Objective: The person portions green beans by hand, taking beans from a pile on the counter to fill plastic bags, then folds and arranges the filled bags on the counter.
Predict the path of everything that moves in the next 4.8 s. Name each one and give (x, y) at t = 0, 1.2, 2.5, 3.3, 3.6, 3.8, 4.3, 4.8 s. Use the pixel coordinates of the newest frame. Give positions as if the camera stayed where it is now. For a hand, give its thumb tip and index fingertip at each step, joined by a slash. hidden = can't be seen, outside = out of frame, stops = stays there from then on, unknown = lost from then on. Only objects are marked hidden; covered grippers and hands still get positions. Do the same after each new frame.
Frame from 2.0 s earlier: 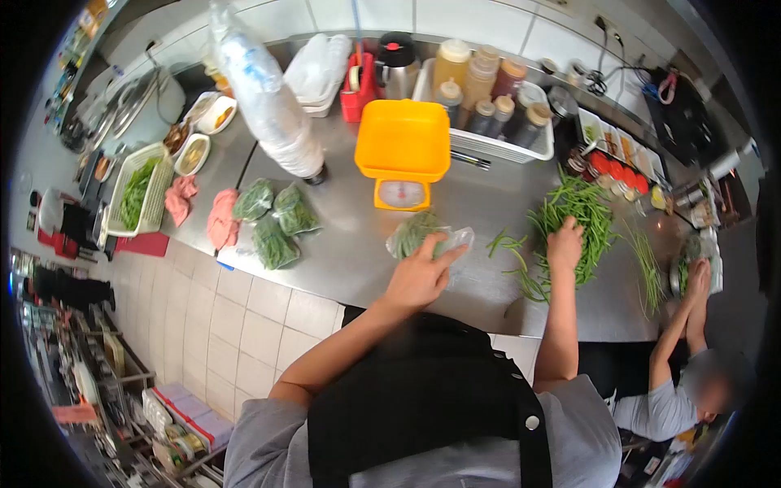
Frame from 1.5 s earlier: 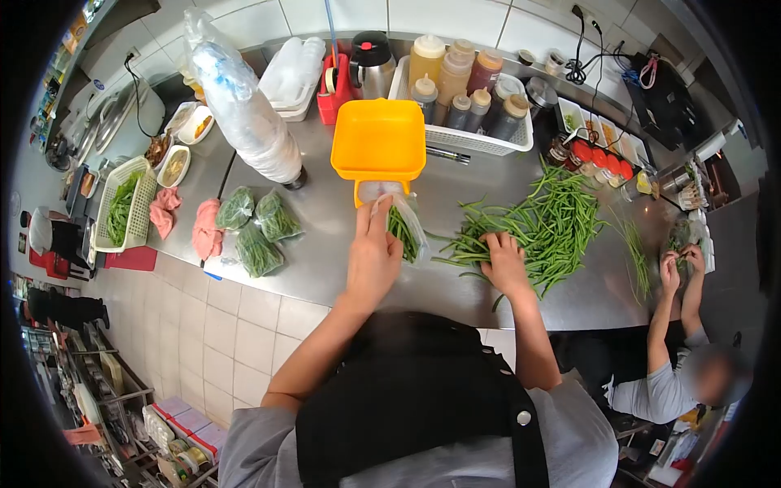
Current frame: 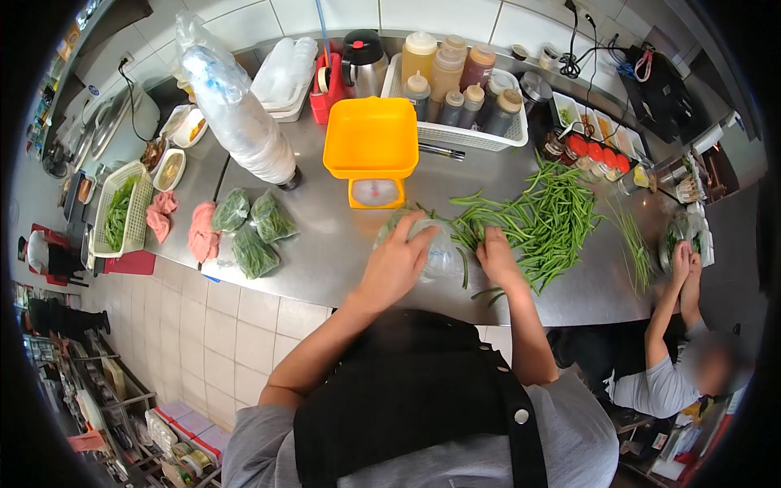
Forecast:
clear plastic bag of green beans: (421, 242) (422, 237) (401, 150) (395, 151) (397, 150) (403, 151) stops
handful of green beans: (476, 228) (422, 239) hidden hidden hidden hidden hidden hidden
a few green beans: hidden hidden hidden (481, 226) (483, 209) (475, 187) hidden hidden
left hand: (421, 253)/(434, 228) (403, 251)/(431, 190) (374, 146)/(411, 131) (386, 161)/(411, 144) (391, 159)/(410, 142) (383, 156)/(412, 133) (371, 159)/(411, 108) (382, 160)/(418, 119)
right hand: (478, 246)/(484, 231) (445, 248)/(430, 229) (465, 243)/(473, 235) (482, 239)/(485, 235) (482, 221)/(474, 222) (493, 199)/(470, 200) (394, 125)/(378, 128) (504, 187)/(487, 176)

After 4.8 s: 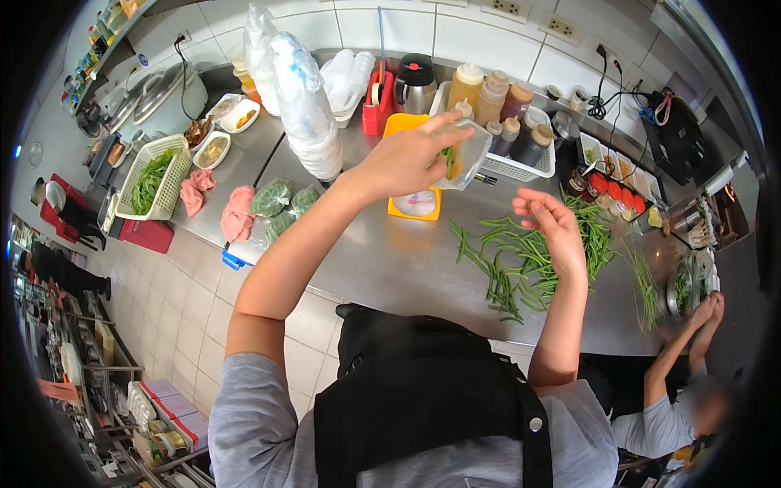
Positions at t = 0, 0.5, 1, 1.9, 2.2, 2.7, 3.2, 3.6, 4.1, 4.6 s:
clear plastic bag of green beans: (459, 155) (456, 138) (443, 232) (400, 292) (384, 291) (425, 273) (384, 256) (411, 262) (410, 270) (397, 270)
left hand: (437, 162)/(471, 132) (434, 136)/(470, 104) (365, 208)/(411, 201) (397, 289)/(381, 263) (407, 300)/(407, 292) (417, 287)/(418, 290) (358, 242)/(375, 248) (385, 239)/(405, 238) (401, 261)/(403, 257) (396, 271)/(393, 275)
right hand: (534, 201)/(520, 191) (503, 202)/(505, 168) (492, 211)/(477, 199) (397, 293)/(389, 274) (384, 288)/(379, 284) (419, 234)/(413, 236) (407, 286)/(398, 252) (410, 283)/(408, 246) (419, 264)/(414, 230) (416, 271)/(412, 253)

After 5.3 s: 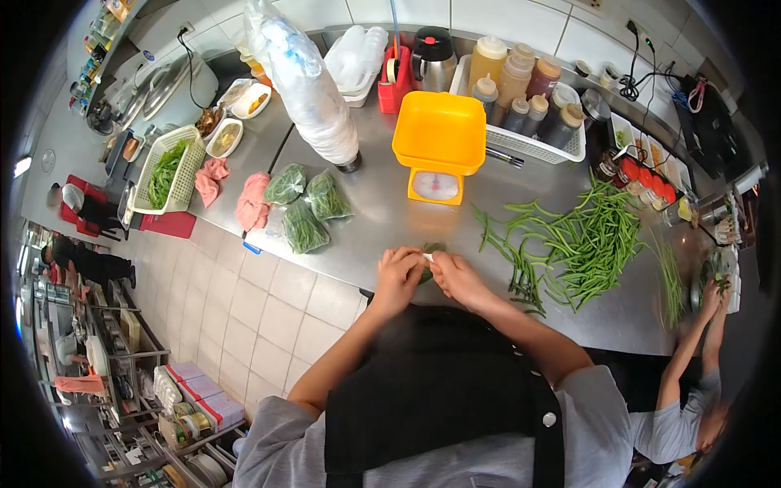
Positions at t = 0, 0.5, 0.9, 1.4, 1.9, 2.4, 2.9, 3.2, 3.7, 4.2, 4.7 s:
clear plastic bag of green beans: (428, 262) (433, 262) (435, 283) (433, 278) (427, 273) (429, 267) (431, 273) (432, 270) (432, 263) stops
left hand: (421, 267)/(424, 261) (418, 270)/(419, 267) (419, 274)/(427, 266) (420, 280)/(429, 270) (416, 274)/(412, 274) (425, 273)/(430, 280) (429, 271)/(428, 271) (439, 279)/(440, 268) (441, 280)/(443, 272) (436, 278)/(439, 274) (439, 286)/(441, 278)
right hand: (432, 253)/(435, 276) (428, 285)/(429, 283) (433, 263)/(431, 260) (437, 257)/(430, 246) (425, 279)/(426, 267) (430, 282)/(432, 271) (435, 274)/(436, 277) (444, 268)/(442, 278) (448, 271)/(450, 277) (443, 269)/(445, 281) (440, 276)/(454, 281)

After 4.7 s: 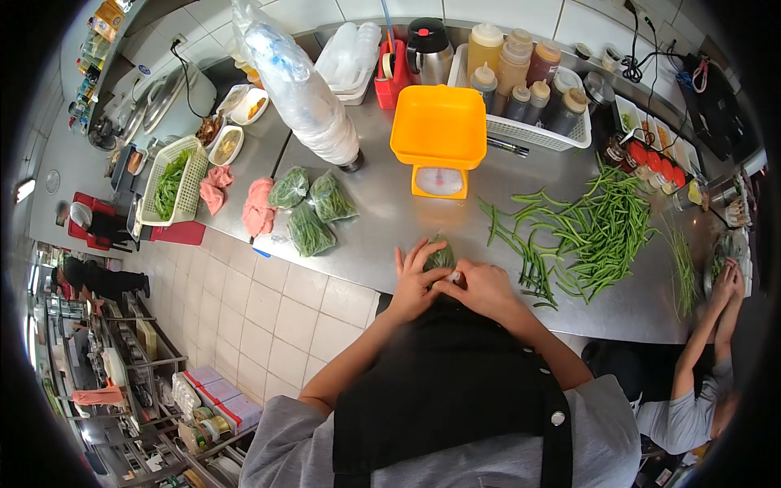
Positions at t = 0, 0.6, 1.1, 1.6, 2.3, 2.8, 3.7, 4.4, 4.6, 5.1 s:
clear plastic bag of green beans: (439, 259) (437, 260) (442, 263) (414, 264) (336, 224) (330, 229) stops
clear plastic bag: hidden hidden hidden hidden hidden hidden (356, 193) (431, 235) stops
left hand: (447, 283)/(449, 275) (438, 284)/(443, 278) (439, 286)/(444, 282) (412, 263)/(418, 260) (362, 239)/(351, 212) (284, 90)/(300, 58) (276, 178)/(281, 168) (458, 284)/(465, 271) (457, 276)/(457, 250) (454, 265)/(452, 246)
right hand: (447, 274)/(462, 278) (443, 283)/(448, 290) (443, 285)/(450, 296) (429, 269)/(430, 278) (452, 261)/(450, 265) (500, 254)/(500, 251) (625, 242)/(640, 249) (594, 249)/(630, 246) (600, 253)/(629, 240) (579, 247)/(600, 221)

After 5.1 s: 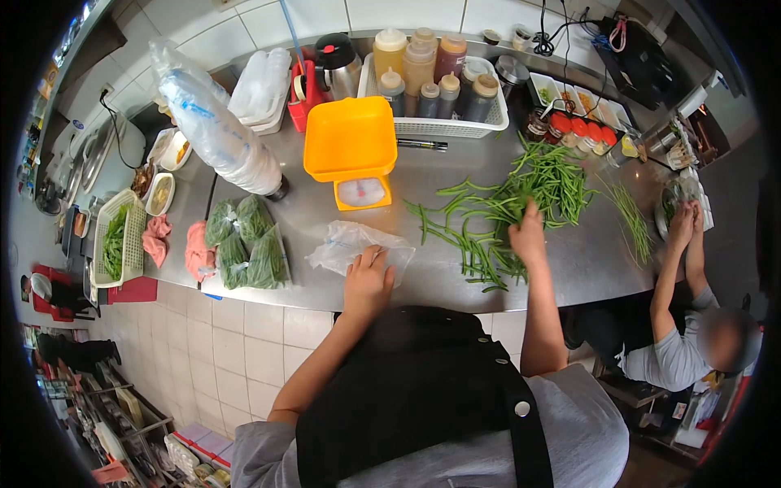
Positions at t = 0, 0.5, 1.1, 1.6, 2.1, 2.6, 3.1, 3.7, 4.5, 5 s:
clear plastic bag: (360, 249) (358, 247) (358, 246) (352, 252) (350, 254) (348, 248) (342, 242) (374, 236) (362, 232) (375, 243)
handful of green beans: hidden (448, 217) (446, 223) (450, 218) (431, 221) (425, 230) (398, 240) (393, 228) hidden hidden
left hand: (391, 270)/(385, 252) (385, 268)/(383, 253) (387, 266)/(386, 251) (382, 271)/(381, 256) (380, 267)/(376, 254) (374, 262)/(372, 246) (370, 256)/(371, 223) (400, 281)/(419, 243) (351, 256)/(337, 204) (367, 269)/(363, 221)
right hand: (515, 225)/(532, 196) (449, 188)/(460, 164) (457, 240)/(456, 212) (465, 229)/(465, 209) (440, 248)/(430, 200) (441, 239)/(426, 218) (408, 252)/(403, 231) (393, 234)/(384, 231) (469, 186)/(486, 180) (465, 202)/(463, 194)

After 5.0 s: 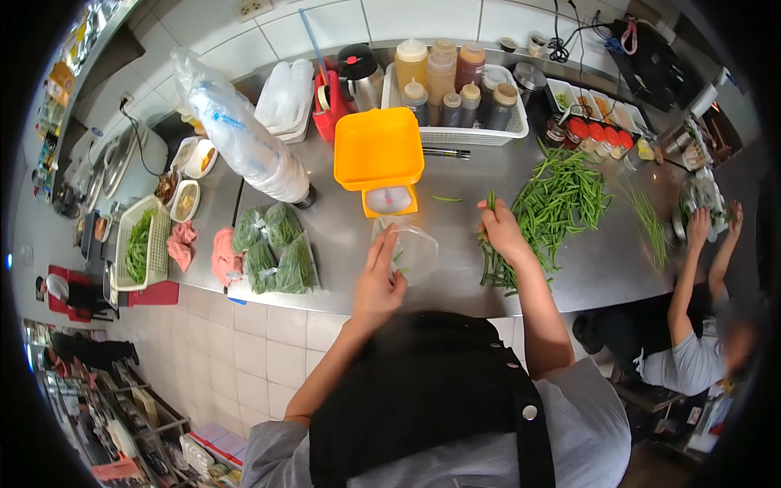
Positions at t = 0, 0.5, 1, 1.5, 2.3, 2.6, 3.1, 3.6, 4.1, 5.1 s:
clear plastic bag: (404, 249) (399, 246) (413, 251) (424, 255) (422, 254) (421, 254) (424, 255) (425, 259) (456, 247) (422, 255)
small bunch of green beans: (491, 210) (398, 244) hidden hidden hidden hidden hidden hidden hidden hidden
handful of green beans: hidden hidden (512, 257) (512, 247) (524, 245) (526, 242) (502, 257) (493, 280) (458, 239) hidden
left hand: (396, 274)/(393, 228) (405, 292)/(408, 244) (411, 278)/(397, 234) (434, 289)/(420, 249) (441, 279)/(429, 241) (442, 281)/(433, 244) (443, 277)/(434, 241) (462, 281)/(470, 242) (480, 280)/(478, 233) (428, 276)/(411, 230)
right hand: (489, 209)/(486, 201) (392, 246)/(390, 249) (513, 263)/(547, 236) (525, 259)/(522, 224) (522, 246)/(513, 230) (526, 232)/(513, 219) (499, 266)/(486, 249) (465, 269)/(460, 262) (442, 232)/(439, 220) (481, 265)/(468, 261)

